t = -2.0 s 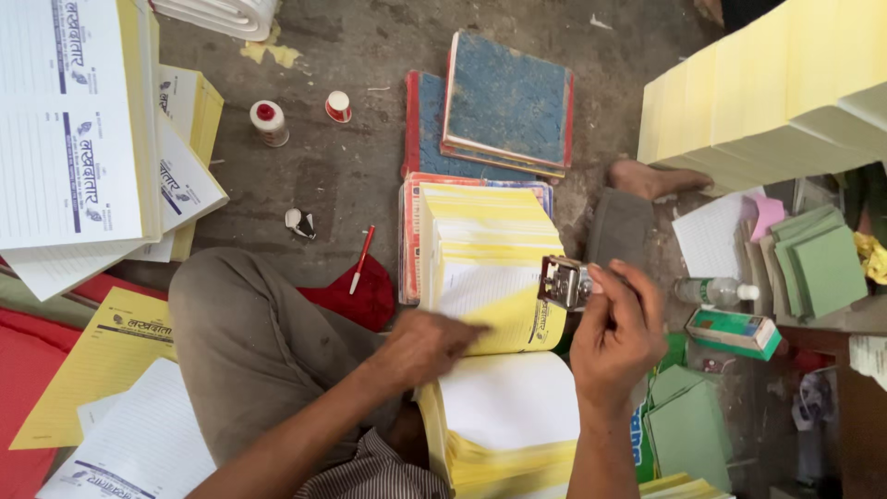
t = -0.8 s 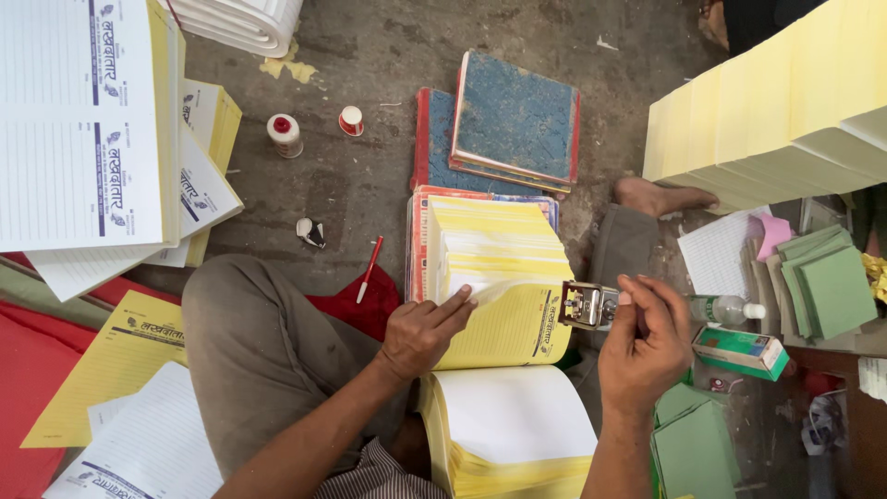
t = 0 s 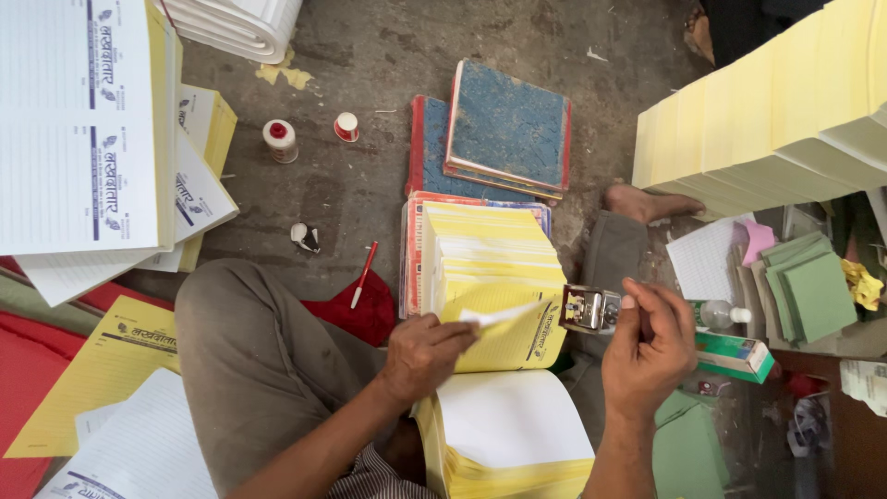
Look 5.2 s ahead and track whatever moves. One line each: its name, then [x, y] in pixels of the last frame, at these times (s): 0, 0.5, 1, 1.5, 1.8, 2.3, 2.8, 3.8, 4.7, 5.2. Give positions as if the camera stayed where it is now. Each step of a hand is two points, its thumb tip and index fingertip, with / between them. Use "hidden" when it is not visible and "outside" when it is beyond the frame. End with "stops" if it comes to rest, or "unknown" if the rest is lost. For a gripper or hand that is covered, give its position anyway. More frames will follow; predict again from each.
metal numbering stamp: [593, 309] [565, 301] [556, 302] [576, 306] [561, 307] [553, 302] [553, 303] [550, 317] [552, 303] [552, 308]
left hand: [474, 331]/[477, 331] [468, 316]/[475, 295] [486, 386]/[503, 357] [458, 361]/[482, 348] [468, 337]/[472, 310] [470, 352]/[481, 322] [471, 358]/[484, 332] [473, 358]/[482, 327] [473, 375]/[492, 345] [476, 366]/[489, 334]
right hand: [628, 297]/[630, 282] [590, 292]/[588, 276] [588, 301]/[585, 283] [608, 301]/[608, 285] [590, 295]/[590, 276] [581, 295]/[578, 278] [582, 295]/[579, 276] [572, 302]/[567, 282] [584, 301]/[580, 283] [583, 302]/[577, 282]

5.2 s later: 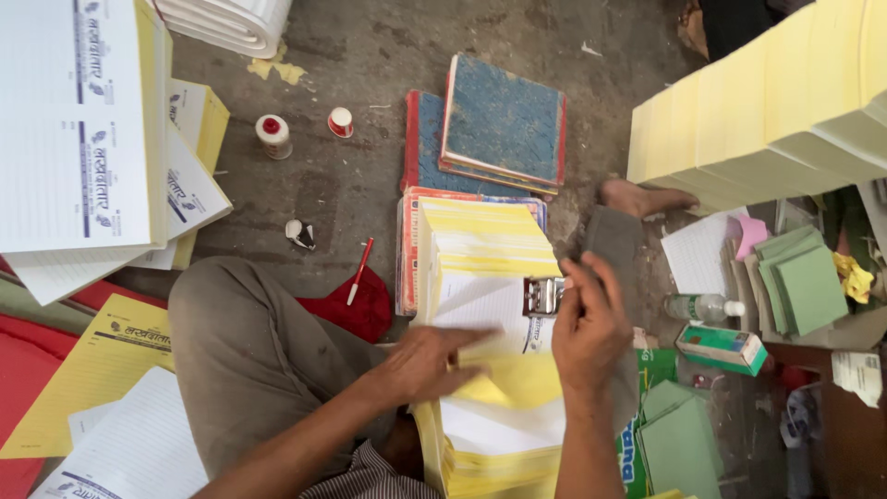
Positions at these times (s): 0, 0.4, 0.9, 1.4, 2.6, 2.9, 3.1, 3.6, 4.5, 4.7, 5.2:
metal numbering stamp: [546, 297] [558, 289] [552, 290] [549, 288] [543, 299] [544, 294] [544, 300] [551, 294] [580, 298] [567, 293] [553, 284]
left hand: [471, 356]/[484, 323] [466, 376]/[488, 347] [471, 360]/[486, 330] [464, 372]/[486, 346] [450, 305]/[464, 284] [467, 335]/[474, 304] [448, 305]/[466, 284] [448, 308]/[467, 289] [447, 324]/[470, 309] [467, 386]/[486, 359] [466, 366]/[483, 339]
right hand: [577, 291]/[571, 271] [593, 292]/[587, 276] [589, 292]/[581, 275] [584, 293]/[577, 274] [567, 288]/[558, 269] [573, 285]/[566, 265] [568, 287]/[562, 271] [575, 288]/[571, 271] [613, 285]/[610, 268] [595, 280]/[592, 265] [585, 286]/[581, 270]

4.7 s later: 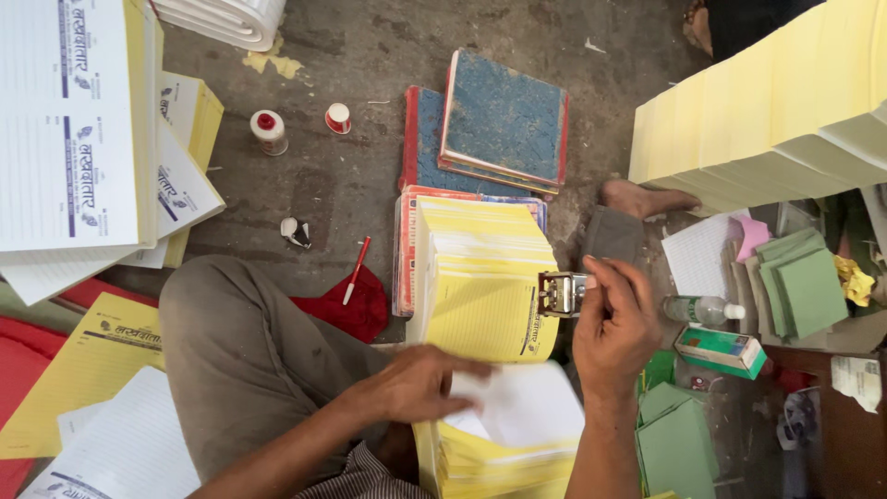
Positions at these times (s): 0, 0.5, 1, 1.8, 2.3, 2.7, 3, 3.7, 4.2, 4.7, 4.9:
metal numbering stamp: [565, 294] [551, 286] [549, 280] [540, 289] [543, 287] [530, 290] [534, 284] [537, 287] [544, 284] [546, 283] [535, 281]
left hand: [464, 386]/[483, 360] [463, 366]/[481, 340] [463, 366]/[481, 339] [442, 302]/[457, 284] [442, 308]/[460, 290] [441, 299]/[457, 276] [461, 359]/[475, 326] [440, 299]/[455, 280] [443, 302]/[458, 282] [442, 314]/[462, 293] [462, 353]/[474, 323]
right hand: [594, 282]/[591, 266] [584, 288]/[580, 272] [583, 283]/[579, 267] [565, 281]/[559, 263] [568, 284]/[562, 266] [550, 279]/[544, 259] [565, 276]/[559, 256] [562, 278]/[555, 260] [570, 278]/[564, 260] [576, 282]/[569, 262] [568, 275]/[561, 255]

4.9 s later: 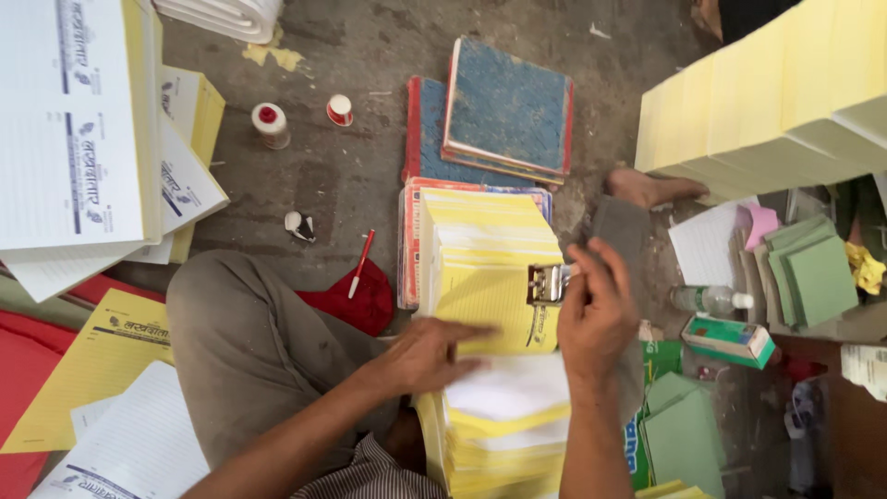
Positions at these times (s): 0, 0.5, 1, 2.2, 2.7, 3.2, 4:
metal numbering stamp: [550, 284] [549, 289] [549, 294] [560, 290] [563, 286] [565, 284] [551, 303]
left hand: [473, 353]/[487, 323] [471, 334]/[479, 301] [469, 328]/[476, 298] [457, 325]/[483, 309] [467, 332]/[481, 317] [467, 341]/[487, 325] [453, 308]/[474, 285]
right hand: [584, 279]/[577, 259] [578, 282]/[570, 261] [571, 280]/[565, 262] [591, 289]/[587, 270] [595, 291]/[591, 272] [604, 288]/[597, 270] [574, 292]/[565, 272]

